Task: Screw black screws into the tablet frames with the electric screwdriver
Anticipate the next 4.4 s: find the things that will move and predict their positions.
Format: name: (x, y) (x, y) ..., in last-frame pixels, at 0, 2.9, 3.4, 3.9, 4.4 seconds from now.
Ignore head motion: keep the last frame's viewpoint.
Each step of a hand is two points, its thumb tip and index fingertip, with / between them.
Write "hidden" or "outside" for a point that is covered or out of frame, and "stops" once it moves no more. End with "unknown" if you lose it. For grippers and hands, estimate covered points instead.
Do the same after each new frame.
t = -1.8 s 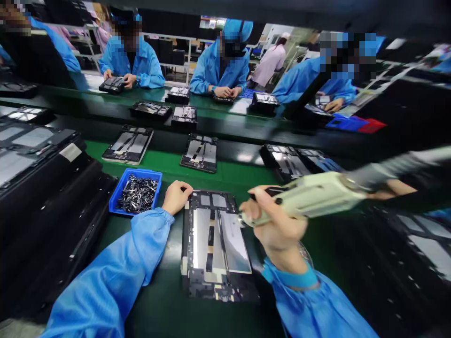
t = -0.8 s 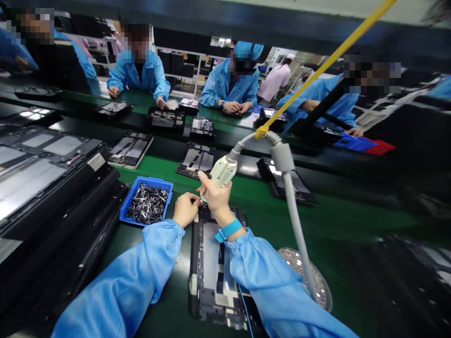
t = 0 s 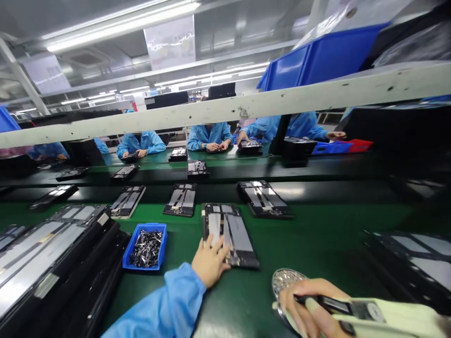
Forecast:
cream electric screwdriver: hidden (392, 309) (293, 327) outside (392, 302)
black tablet frame with silver panels: (228, 235) (180, 207) stops
left hand: (229, 269)/(231, 247) (151, 235)/(146, 224) (199, 257)/(201, 253) (211, 248)/(215, 250) (214, 258)/(213, 259)

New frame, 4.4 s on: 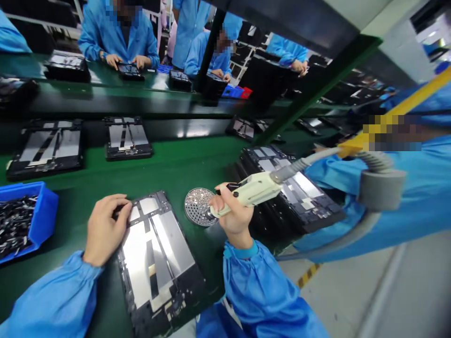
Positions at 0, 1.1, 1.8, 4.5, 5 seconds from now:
cream electric screwdriver: (252, 192) hidden (118, 178) (251, 187) (239, 185)
black tablet frame with silver panels: (128, 137) (128, 137) (128, 137) (139, 226) (146, 233)
left hand: (129, 205)/(130, 206) (116, 207)/(114, 210) (118, 214)/(119, 217) (121, 247)/(110, 235) unknown

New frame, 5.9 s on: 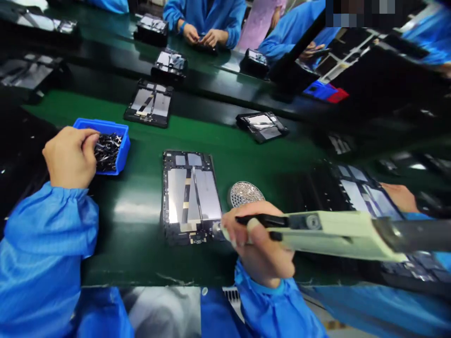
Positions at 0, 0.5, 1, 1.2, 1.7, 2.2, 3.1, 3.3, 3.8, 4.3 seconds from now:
cream electric screwdriver: (321, 234) (263, 231) (418, 246) (364, 212) (327, 203) (324, 202) (331, 175) (290, 145) (188, 110) (182, 111)
small black metal bracket: hidden hidden (203, 202) (207, 195) (170, 149) (165, 145) (168, 152) stops
left hand: (96, 137)/(97, 132) (192, 182)/(197, 185) (208, 205)/(211, 204) (210, 196)/(206, 196) (169, 149)/(166, 148) (163, 146)/(161, 145) (167, 151)/(165, 154) (166, 152)/(165, 155) (164, 154)/(168, 157) (163, 155)/(167, 158)
right hand: (258, 224)/(244, 216) (211, 230)/(209, 228) (323, 223)/(298, 211) (312, 192)/(298, 198) (281, 186)/(275, 193) (281, 186)/(275, 191) (285, 164)/(276, 170) (237, 138)/(233, 149) (159, 107)/(166, 125) (152, 110)/(164, 131)

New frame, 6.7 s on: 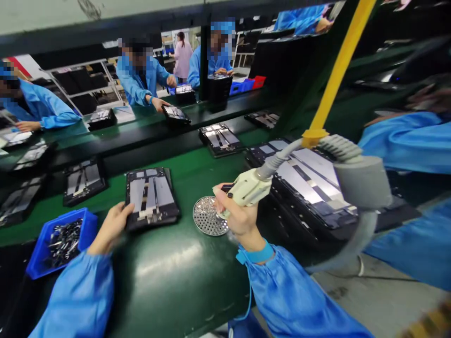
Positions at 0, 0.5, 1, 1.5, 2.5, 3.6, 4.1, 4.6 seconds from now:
cream electric screwdriver: (247, 190) (232, 190) (226, 190) (226, 208) (178, 250) (236, 190) (232, 190) (225, 194)
black tablet frame with silver panels: (151, 197) (164, 245) (167, 242) stops
small black metal bracket: hidden hidden hidden hidden hidden (150, 213) (129, 204) (137, 209)
left hand: (140, 196)/(135, 206) (143, 257)/(129, 285) (149, 258)/(137, 286) (92, 240)/(91, 248) unknown
right hand: (212, 187)/(217, 194) (202, 190)/(210, 199) (198, 192)/(210, 209) (190, 213)/(198, 215) (159, 260)/(164, 259) (204, 193)/(213, 201) (203, 191)/(213, 207) (199, 190)/(204, 195)

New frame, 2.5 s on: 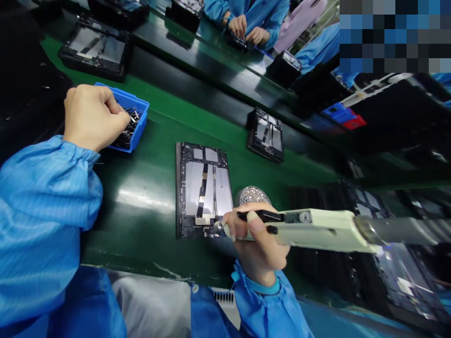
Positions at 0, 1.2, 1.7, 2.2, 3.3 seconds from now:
cream electric screwdriver: (310, 230) (355, 209) (347, 205) (382, 211) (217, 99)
small black metal bracket: hidden (214, 156) (191, 129) (183, 140) (183, 145)
right hand: (250, 217)/(241, 216) (310, 185)/(298, 196) (306, 181)/(292, 201) (335, 182)/(314, 187) (187, 92)/(192, 118)

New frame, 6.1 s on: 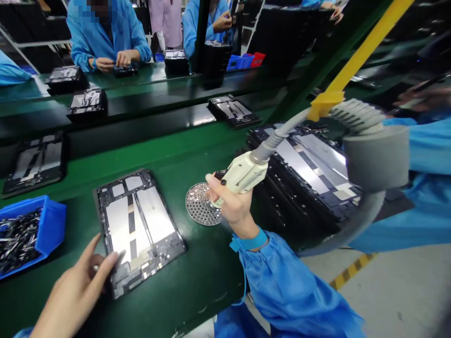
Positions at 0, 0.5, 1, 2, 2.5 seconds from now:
cream electric screwdriver: (242, 176) (238, 175) (251, 185) (146, 258) (259, 189)
right hand: (205, 176)/(217, 196) (203, 176)/(217, 196) (201, 187)/(207, 191) (109, 275)/(131, 275) (215, 187)/(220, 194)

